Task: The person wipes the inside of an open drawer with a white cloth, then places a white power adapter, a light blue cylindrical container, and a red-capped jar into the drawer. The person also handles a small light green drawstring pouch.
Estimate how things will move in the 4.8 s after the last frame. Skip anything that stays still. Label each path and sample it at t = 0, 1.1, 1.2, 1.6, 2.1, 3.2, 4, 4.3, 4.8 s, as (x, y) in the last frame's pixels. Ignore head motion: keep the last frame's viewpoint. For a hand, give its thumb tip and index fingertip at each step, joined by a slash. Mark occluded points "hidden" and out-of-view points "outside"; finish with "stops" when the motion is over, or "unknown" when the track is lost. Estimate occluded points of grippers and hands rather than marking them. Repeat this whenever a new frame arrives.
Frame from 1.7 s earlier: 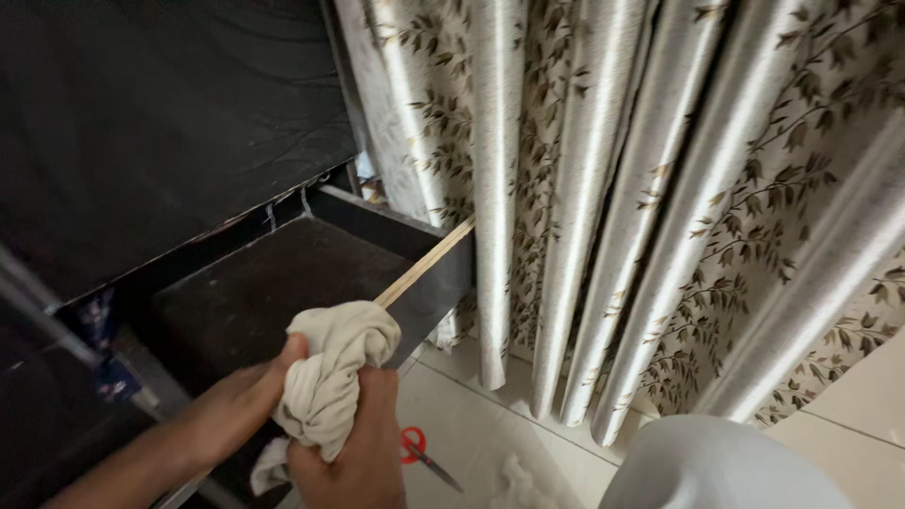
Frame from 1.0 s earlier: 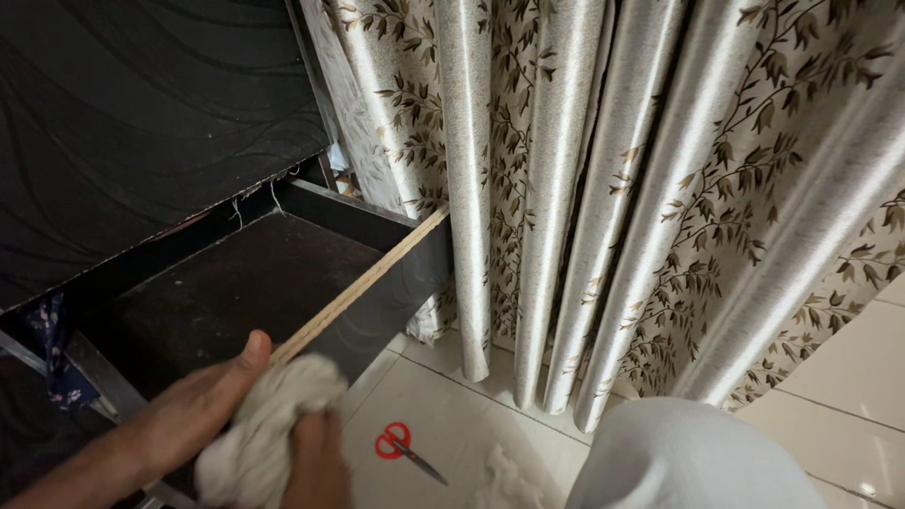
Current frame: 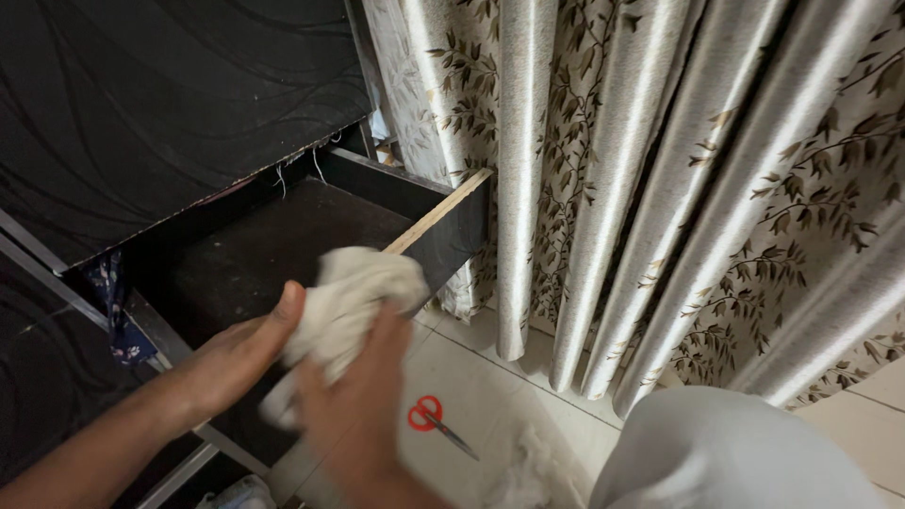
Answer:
white cloth: (346, 311) (413, 295) (346, 343) (366, 318) (367, 321) (426, 268) (433, 222) (332, 267) (396, 300)
left hand: (287, 288)/(305, 320) (293, 291)/(301, 321) (287, 291)/(322, 327) (278, 287)/(298, 316) (269, 291)/(297, 320) (385, 295)/(369, 298) (336, 239)/(367, 273) (240, 217)/(324, 282) (167, 260)/(253, 315)
right hand: (319, 346)/(398, 283) (381, 317)/(443, 288) (341, 352)/(409, 307) (335, 351)/(398, 305) (351, 333)/(408, 308) (406, 287)/(449, 248) (423, 216)/(435, 184) (341, 313)/(333, 252) (366, 283)/(390, 263)

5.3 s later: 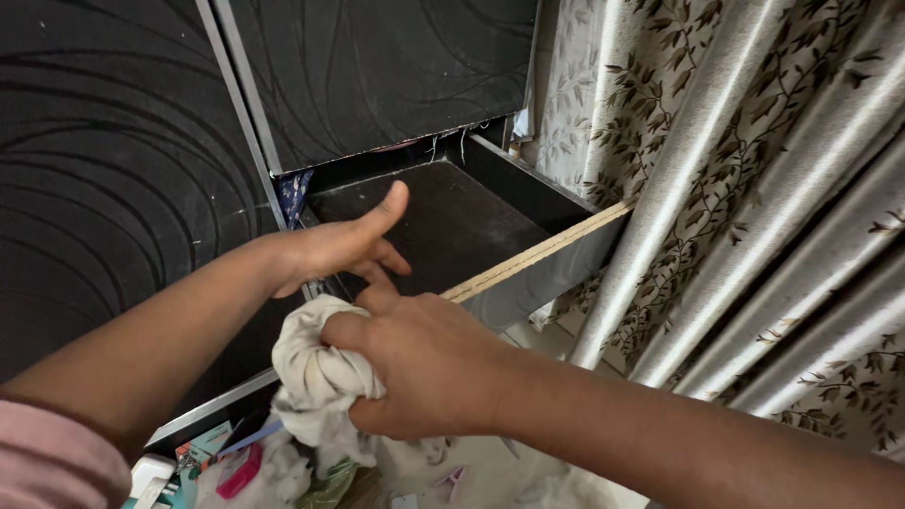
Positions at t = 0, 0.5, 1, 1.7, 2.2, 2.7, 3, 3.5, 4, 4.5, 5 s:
white cloth: (320, 376) (313, 361) (386, 411) (368, 367) (351, 327) (429, 323) (349, 332) (547, 264) (473, 312) (534, 264) (604, 227)
left hand: (404, 189)/(399, 268) (420, 195)/(413, 301) (420, 204)/(410, 287) (377, 182)/(392, 264) (330, 158)/(374, 239) (363, 210)/(364, 278) (367, 227)/(361, 278) (416, 296)/(385, 305) (463, 358)/(467, 319) (446, 361)/(429, 319) (442, 365)/(429, 330)
right hand: (365, 418)/(348, 355) (380, 384)/(343, 357) (359, 469)/(355, 434) (293, 442)/(306, 425) (351, 359)/(364, 283) (489, 337)/(429, 286) (414, 360)/(350, 296) (550, 268)/(529, 195) (498, 319)/(459, 276) (544, 266)/(521, 248) (626, 244)/(617, 200)

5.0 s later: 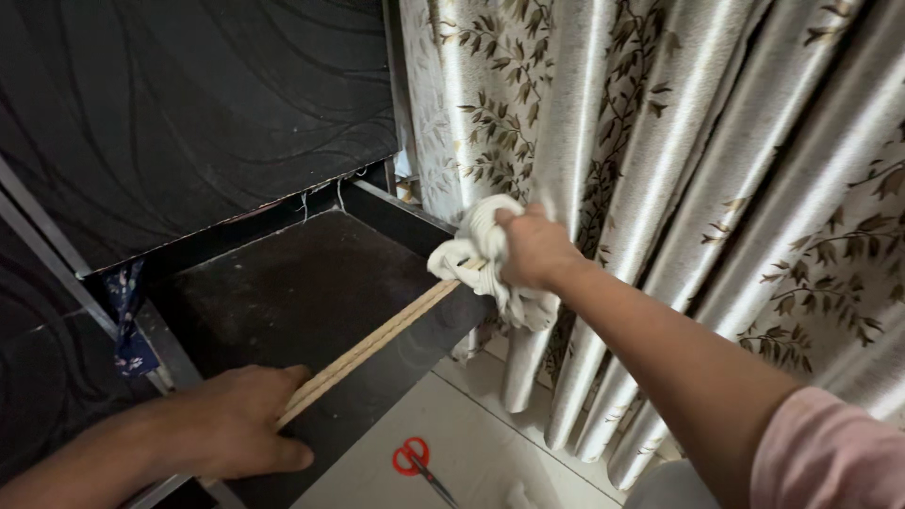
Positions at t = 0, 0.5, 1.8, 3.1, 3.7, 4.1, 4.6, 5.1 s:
white cloth: (488, 262) (463, 306) (453, 323) (284, 274) (256, 247) (285, 241) (258, 284) (210, 214)
left hand: (309, 462)/(303, 414) (428, 290)/(415, 303) (409, 274)/(413, 296) (206, 171)/(283, 223) (158, 132)/(258, 192) (210, 195)/(187, 219) (234, 202)/(292, 202) (119, 102)/(233, 128)
right hand: (510, 276)/(497, 232) (459, 302)/(513, 243) (441, 335)/(493, 274) (317, 175)/(324, 167) (324, 163)/(302, 206) (310, 210)/(321, 185) (260, 272)/(247, 219) (207, 274)/(256, 187)

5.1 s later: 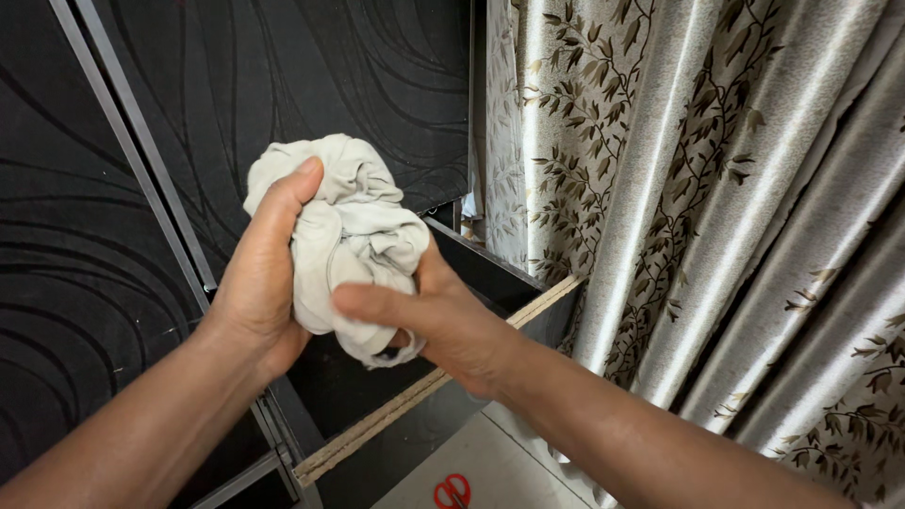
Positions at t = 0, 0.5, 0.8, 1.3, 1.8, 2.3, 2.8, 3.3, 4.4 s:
white cloth: (348, 247) (328, 257) (343, 276) (358, 300) (381, 311) (438, 314) (396, 340) (333, 303) (405, 409)
left hand: (307, 168)/(365, 183) (275, 168)/(342, 180) (304, 198)/(359, 208) (332, 233)/(385, 262) (352, 281)/(348, 301) (362, 321)/(354, 317) (357, 295)/(357, 297) (367, 300)/(358, 291) (339, 270)/(346, 280)
right hand: (357, 293)/(371, 226) (379, 335)/(370, 309) (411, 240)/(375, 238) (348, 310)/(342, 253) (384, 322)/(382, 286) (451, 319)/(445, 282) (418, 343)/(395, 309) (365, 306)/(364, 298) (386, 403)/(385, 409)

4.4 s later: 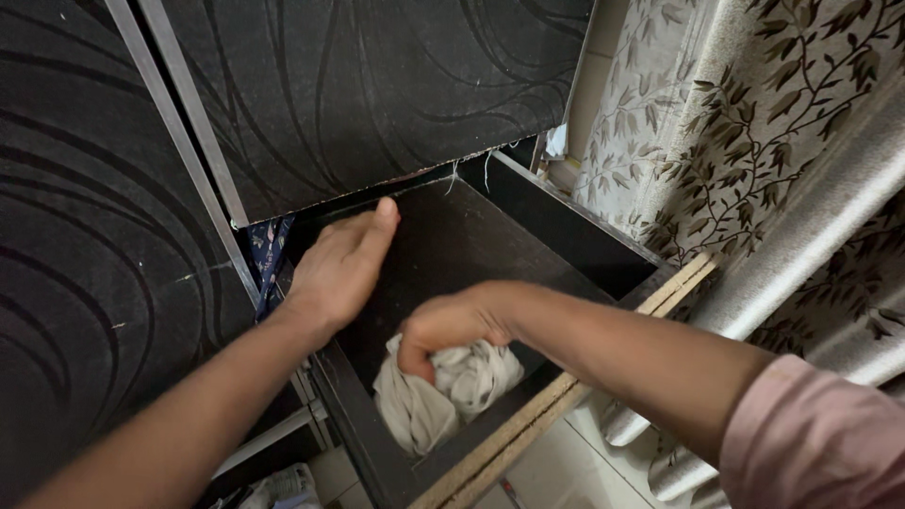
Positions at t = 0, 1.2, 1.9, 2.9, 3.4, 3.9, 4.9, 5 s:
white cloth: (444, 387) (451, 300) (496, 340) (469, 329) (404, 421) (448, 318) (451, 262) (469, 211)
left hand: (382, 205)/(380, 217) (407, 213)/(406, 245) (411, 225)/(400, 250) (411, 222)/(402, 243) (410, 228)/(405, 258) (410, 227)/(406, 261) (420, 231)/(391, 228) (423, 232)/(392, 220)
right hand: (423, 378)/(420, 382) (478, 302)/(428, 267) (528, 369)/(483, 305) (476, 318)/(449, 274) (444, 381)/(394, 345) (470, 317)/(430, 267) (446, 261)/(428, 208) (461, 215)/(469, 168)

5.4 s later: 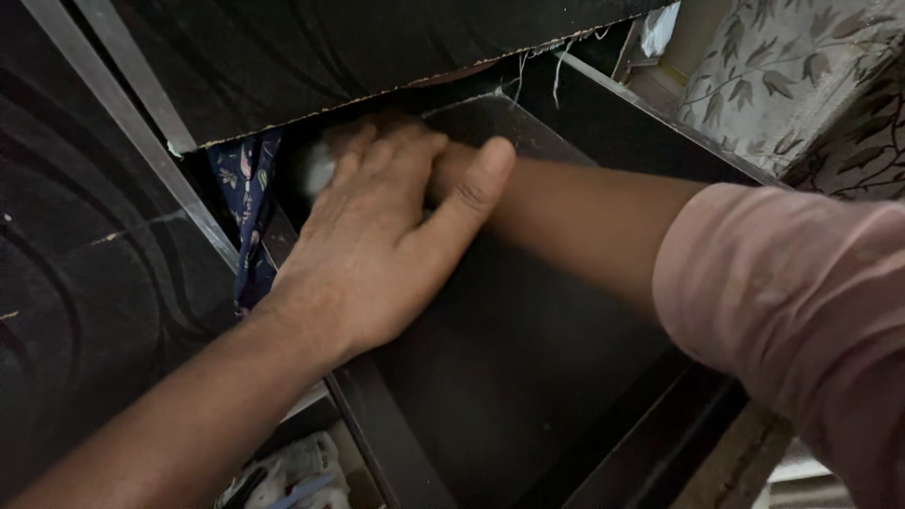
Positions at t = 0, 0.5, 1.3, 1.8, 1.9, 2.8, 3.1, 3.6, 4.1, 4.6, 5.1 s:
white cloth: (317, 167) (433, 350) outside (644, 400) (604, 289) (553, 202) (609, 264) (462, 392) (456, 376) outside (593, 508)
left hand: (492, 168)/(420, 139) (440, 140)/(420, 134) (301, 68)/(399, 127) (436, 141)/(444, 187) (465, 155)/(451, 186) (508, 214)/(456, 192) (489, 168)/(449, 167) (462, 118)/(453, 143) (382, 81)/(431, 142) (410, 104)/(446, 209) (479, 245)/(482, 327)
right hand: (417, 207)/(413, 175) (416, 334)/(392, 295) outside/(348, 433) (630, 390)/(560, 311) (591, 281)/(565, 222) (588, 217)/(531, 179) (660, 273)/(592, 227) (486, 392)/(455, 382) (464, 341)/(457, 342) outside outside/(580, 420)

